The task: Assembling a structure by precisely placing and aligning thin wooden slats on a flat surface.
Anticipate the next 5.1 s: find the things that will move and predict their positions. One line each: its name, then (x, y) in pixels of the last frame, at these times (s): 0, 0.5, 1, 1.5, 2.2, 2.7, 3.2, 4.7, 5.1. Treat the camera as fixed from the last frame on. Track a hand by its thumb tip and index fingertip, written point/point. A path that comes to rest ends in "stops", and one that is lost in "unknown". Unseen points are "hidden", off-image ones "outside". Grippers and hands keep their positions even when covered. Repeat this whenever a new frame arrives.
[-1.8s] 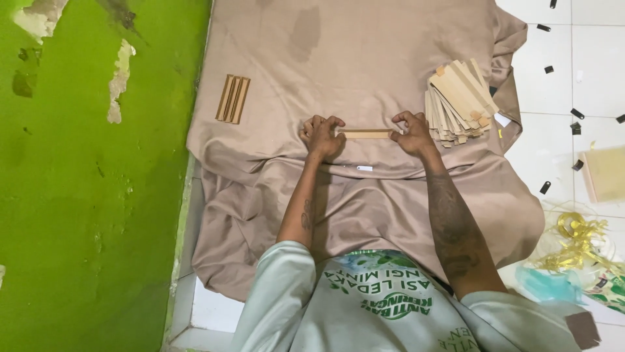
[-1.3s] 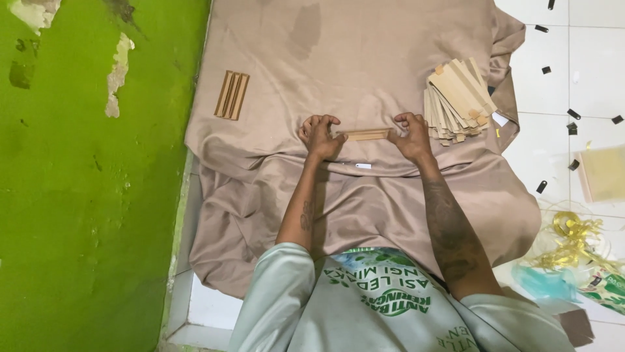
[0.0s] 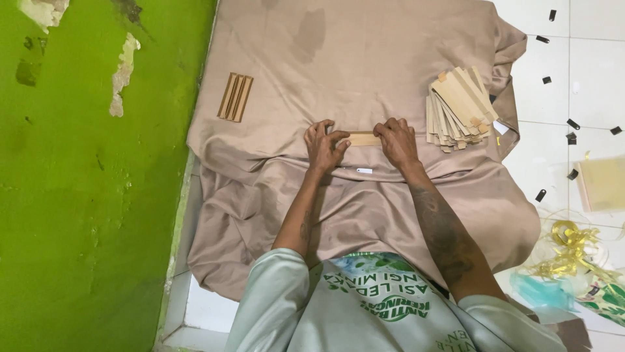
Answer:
right hand: (380, 134)/(377, 136) (375, 137)/(376, 127) (372, 144)/(371, 139) (371, 140)/(370, 132) (369, 158)/(371, 149) (374, 148)/(379, 149) (375, 149)/(372, 139) (387, 146)/(390, 140) (392, 137)/(402, 132)

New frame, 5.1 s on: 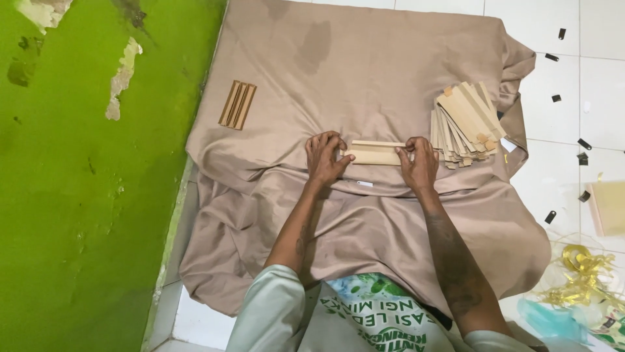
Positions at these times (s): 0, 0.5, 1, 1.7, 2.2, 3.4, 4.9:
left hand: (353, 158)/(344, 150) (352, 165)/(353, 151) (358, 162)/(350, 157) (356, 166)/(349, 157) (355, 159)/(347, 159) (360, 162)/(348, 161) (362, 166)/(357, 163)
right hand: (396, 151)/(407, 146) (408, 164)/(394, 153) (395, 166)/(400, 161) (391, 166)/(403, 162) (390, 160)/(406, 159) (395, 159)/(400, 162) (388, 168)/(393, 166)

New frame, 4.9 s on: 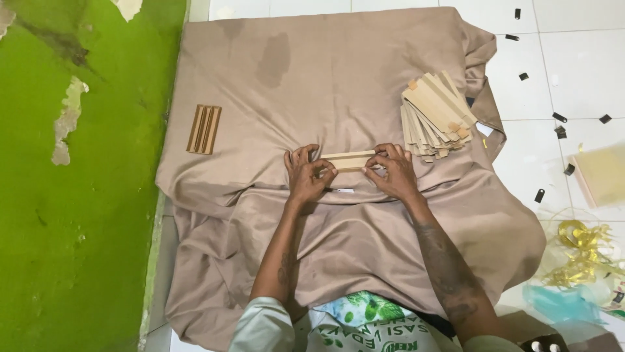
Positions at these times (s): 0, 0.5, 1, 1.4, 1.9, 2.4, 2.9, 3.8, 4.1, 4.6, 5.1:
tan cardboard box blank: (349, 161) (350, 161) (350, 161) (349, 160) (350, 161) (355, 157) (360, 151) stops
left hand: (337, 173)/(331, 170) (338, 174)/(332, 166) (338, 173)/(332, 167) (337, 174)/(331, 168) (339, 172)/(334, 166) (346, 169)/(343, 165) (355, 161)/(352, 159) (359, 161)/(352, 159) (356, 159)/(349, 160) (358, 168)/(348, 152) (362, 168)/(349, 148)
right hand: (364, 172)/(369, 168) (366, 170)/(370, 167) (366, 170)/(370, 167) (366, 172)/(366, 167) (367, 171)/(366, 167) (366, 171)/(366, 163) (369, 164)/(370, 153) (372, 161)/(374, 159) (370, 161)/(374, 163) (368, 165)/(368, 159) (367, 166)/(371, 158)

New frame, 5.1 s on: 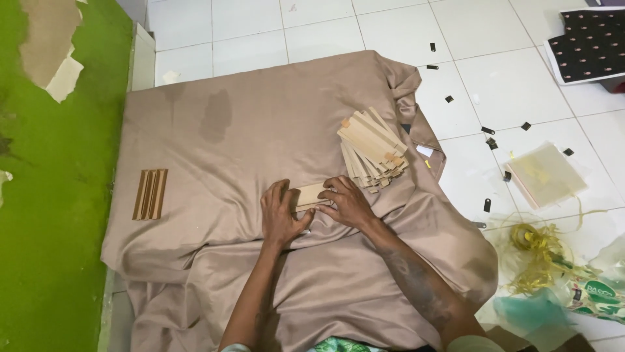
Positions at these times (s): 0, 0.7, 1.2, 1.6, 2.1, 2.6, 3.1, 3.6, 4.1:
left hand: (313, 210)/(298, 193) (309, 208)/(299, 202) (309, 203)/(304, 201) (306, 200)/(302, 201) (299, 195)/(296, 192) (300, 198)/(296, 192) stops
right hand: (318, 207)/(321, 199) (316, 205)/(318, 199) (317, 199)/(319, 197) (320, 199)/(321, 197) (322, 193)/(319, 189) (333, 193)/(329, 187) (330, 196)/(329, 193) (335, 194)/(330, 188) (327, 196)/(326, 192)

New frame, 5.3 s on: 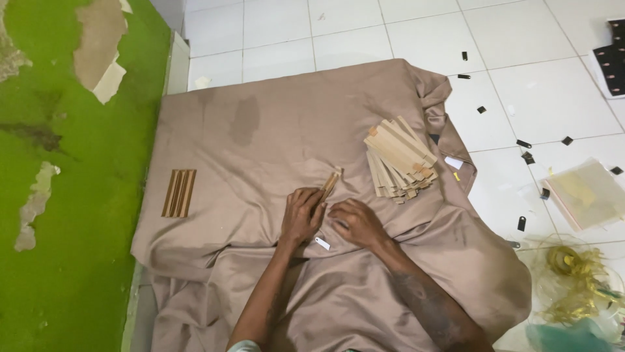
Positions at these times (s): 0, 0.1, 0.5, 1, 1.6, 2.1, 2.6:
tan cardboard box blank: (327, 188) (330, 188) (333, 203) (336, 208) stops
left hand: (326, 205)/(325, 193) (322, 203)/(328, 194) (328, 214)/(326, 202) (330, 212)/(327, 206) (334, 220)/(330, 210) (332, 215)/(329, 208) (327, 217)/(325, 210)
right hand: (332, 223)/(328, 217) (346, 207)/(344, 197) (349, 203)/(347, 196) (351, 204)/(347, 195) (345, 210)/(346, 196) (345, 213)/(342, 204) (338, 218)/(338, 207)

